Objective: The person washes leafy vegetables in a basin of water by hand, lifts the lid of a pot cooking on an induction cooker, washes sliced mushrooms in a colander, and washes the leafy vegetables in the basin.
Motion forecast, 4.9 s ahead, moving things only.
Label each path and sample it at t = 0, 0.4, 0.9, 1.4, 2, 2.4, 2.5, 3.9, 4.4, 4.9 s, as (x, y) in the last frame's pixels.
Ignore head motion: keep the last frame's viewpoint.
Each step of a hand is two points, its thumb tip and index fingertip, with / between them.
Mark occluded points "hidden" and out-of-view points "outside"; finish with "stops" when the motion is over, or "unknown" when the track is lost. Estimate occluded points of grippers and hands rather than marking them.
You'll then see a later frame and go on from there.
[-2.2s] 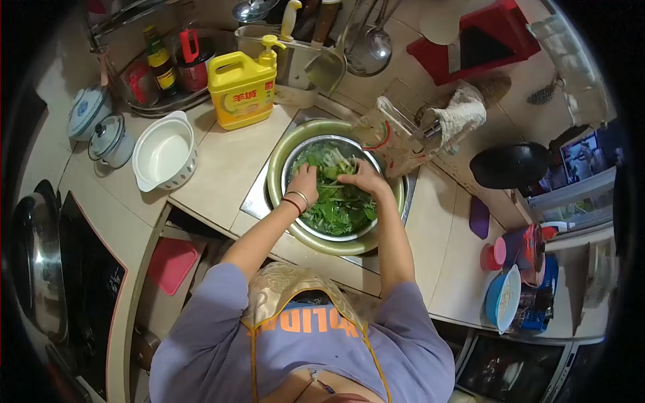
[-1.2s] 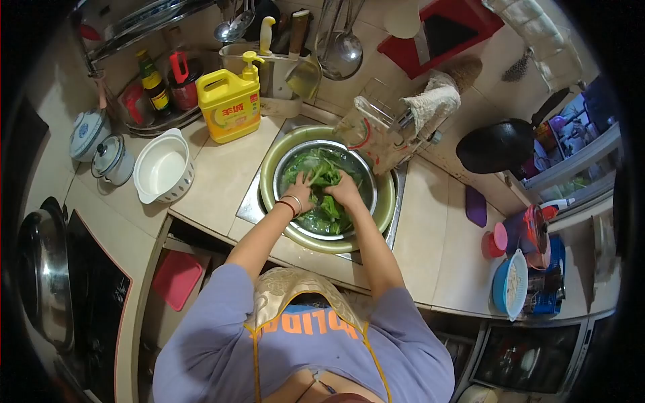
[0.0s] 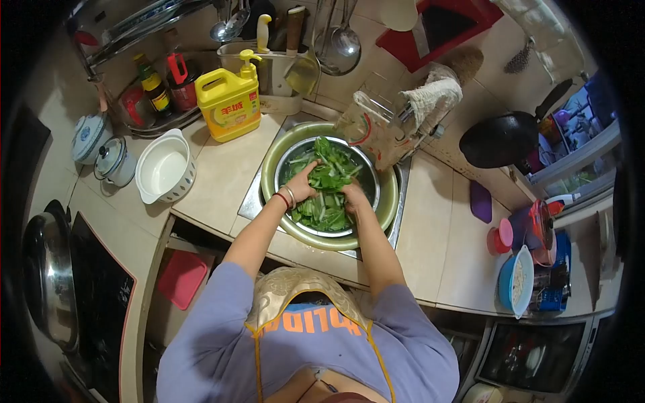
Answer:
left hand: (318, 195)/(319, 161) (312, 185)/(308, 156) (311, 187)/(301, 161) (311, 190)/(303, 164) (317, 183)/(307, 159) (315, 188)/(317, 176) (314, 191)/(316, 180) (301, 183)/(304, 176) (307, 174)/(307, 171) (310, 215)/(311, 172)
right hand: (333, 185)/(333, 173) (348, 185)/(360, 167) (345, 197)/(354, 172) (344, 197)/(353, 175) (348, 182)/(356, 169) (330, 182)/(344, 186) (331, 181)/(344, 184) (347, 185)/(348, 184) (318, 200)/(324, 181) (331, 190)/(341, 165)

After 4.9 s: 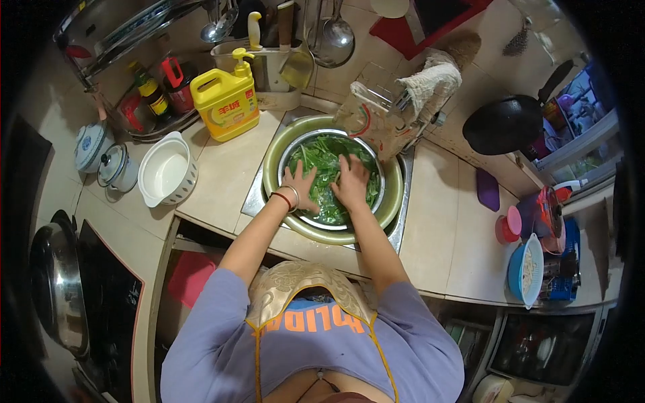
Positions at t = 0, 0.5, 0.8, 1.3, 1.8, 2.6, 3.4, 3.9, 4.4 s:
left hand: (314, 210)/(313, 167) (323, 212)/(321, 167) (331, 201)/(323, 161) (315, 193)/(308, 165) (322, 202)/(320, 162) (323, 189)/(316, 159) (320, 180)/(325, 177) (321, 180)/(326, 171) (326, 204)/(324, 179)
right hand: (334, 183)/(342, 158) (329, 185)/(354, 166) (336, 177)/(344, 167) (337, 181)/(360, 161) (332, 222)/(340, 179) (340, 170)/(345, 165) (338, 180)/(336, 184) (345, 173)/(342, 177) (326, 153)/(336, 133)

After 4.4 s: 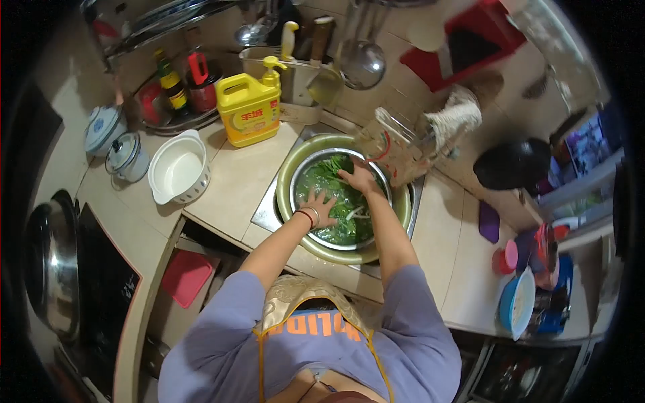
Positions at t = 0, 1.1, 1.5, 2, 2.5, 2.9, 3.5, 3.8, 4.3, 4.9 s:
left hand: (335, 223)/(335, 198) (321, 202)/(321, 201) (320, 201)/(317, 200) (321, 208)/(319, 205) (321, 205)/(321, 202) (324, 196)/(322, 191) (323, 184)/(320, 178) (322, 190)/(323, 176) (329, 217)/(335, 192) (320, 208)/(329, 182)
right hand: (340, 172)/(352, 154) (342, 208)/(353, 188) (333, 234)/(336, 205) (343, 220)/(343, 206) (343, 215)/(344, 193) (341, 208)/(341, 199) (346, 198)/(353, 185) (356, 195)/(374, 176) (338, 221)/(351, 190) (348, 208)/(354, 193)

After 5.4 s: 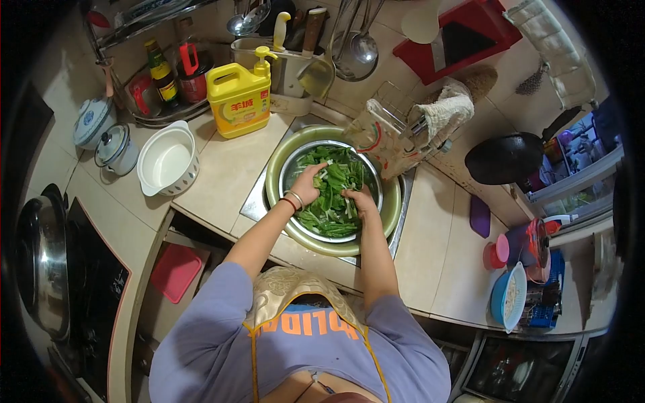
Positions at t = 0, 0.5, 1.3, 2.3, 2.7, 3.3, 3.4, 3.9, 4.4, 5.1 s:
green leafy vegetables: (333, 187) (330, 188) (330, 189) (331, 192) (332, 189) (330, 189) (330, 189) (332, 179) (327, 191) (315, 195)
left hand: (316, 188)/(326, 163) (316, 188)/(323, 160) (324, 194)/(329, 166) (327, 189)/(326, 185) (326, 214)/(328, 177) (317, 210)/(326, 190) (319, 204)/(327, 182) (323, 202)/(325, 158) (325, 208)/(325, 177) (329, 202)/(331, 190)
right hand: (343, 193)/(344, 183) (341, 197)/(348, 182) (327, 198)/(329, 186) (348, 186)/(345, 187) (333, 231)/(343, 186) (338, 213)/(341, 196) (339, 210)/(343, 194) (345, 196)/(350, 161) (334, 194)/(334, 165) (349, 196)/(350, 192)

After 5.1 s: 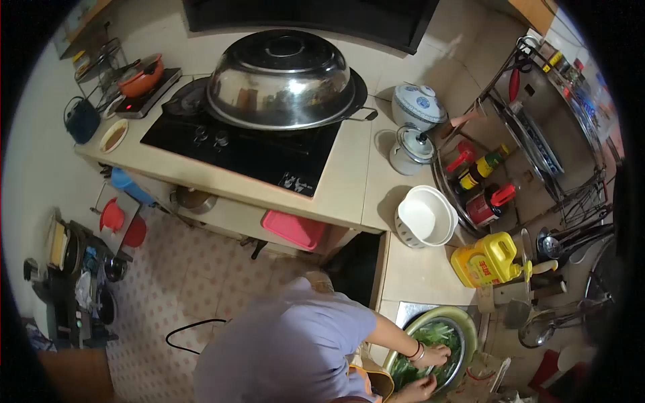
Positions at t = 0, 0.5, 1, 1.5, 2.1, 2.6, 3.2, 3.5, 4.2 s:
green leafy vegetables: (425, 353) (427, 369) (422, 349) stops
left hand: (423, 367)/(434, 364) (423, 370)/(425, 368) (254, 304)/(257, 301) (155, 303)/(157, 304) (146, 301)/(147, 302) (85, 121)/(85, 117) (116, 70)/(118, 77) (120, 68)/(118, 73) (130, 68)/(127, 67)
right hand: (430, 378)/(432, 376) (416, 370)/(421, 368) (397, 372)/(407, 370) (216, 240)/(216, 237) (148, 170)/(148, 169) (140, 158)/(139, 154) (145, 149)/(143, 147) (141, 139)/(141, 136) (143, 68)/(145, 61)

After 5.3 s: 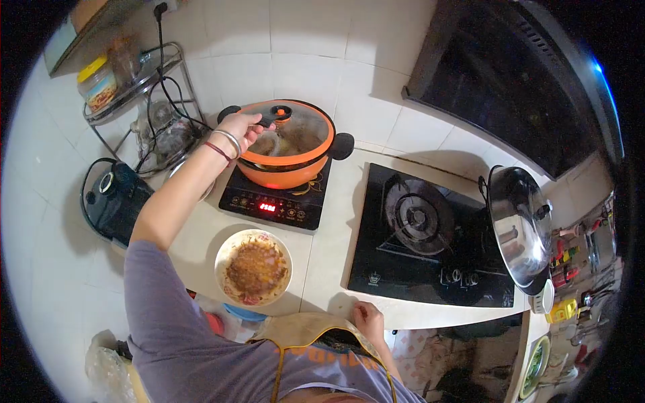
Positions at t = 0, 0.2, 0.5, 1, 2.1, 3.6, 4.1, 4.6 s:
glass pot lid with orange rim: (282, 129) (282, 122) (274, 93) (274, 98) (282, 130) (277, 132) stops
left hand: (261, 116)/(260, 116) (253, 108)/(255, 108) (236, 87)/(240, 86) (238, 93)/(244, 93) (253, 121)/(247, 126) (227, 114)/(221, 106) (229, 111)/(228, 103) (215, 176)/(214, 160)
right hand: (357, 308)/(358, 304) (359, 309)/(359, 304) (361, 305)/(360, 303) (361, 304)/(362, 304) (362, 304)/(362, 303) (337, 160)/(351, 138) (327, 175)/(335, 148) (293, 228)/(301, 207)

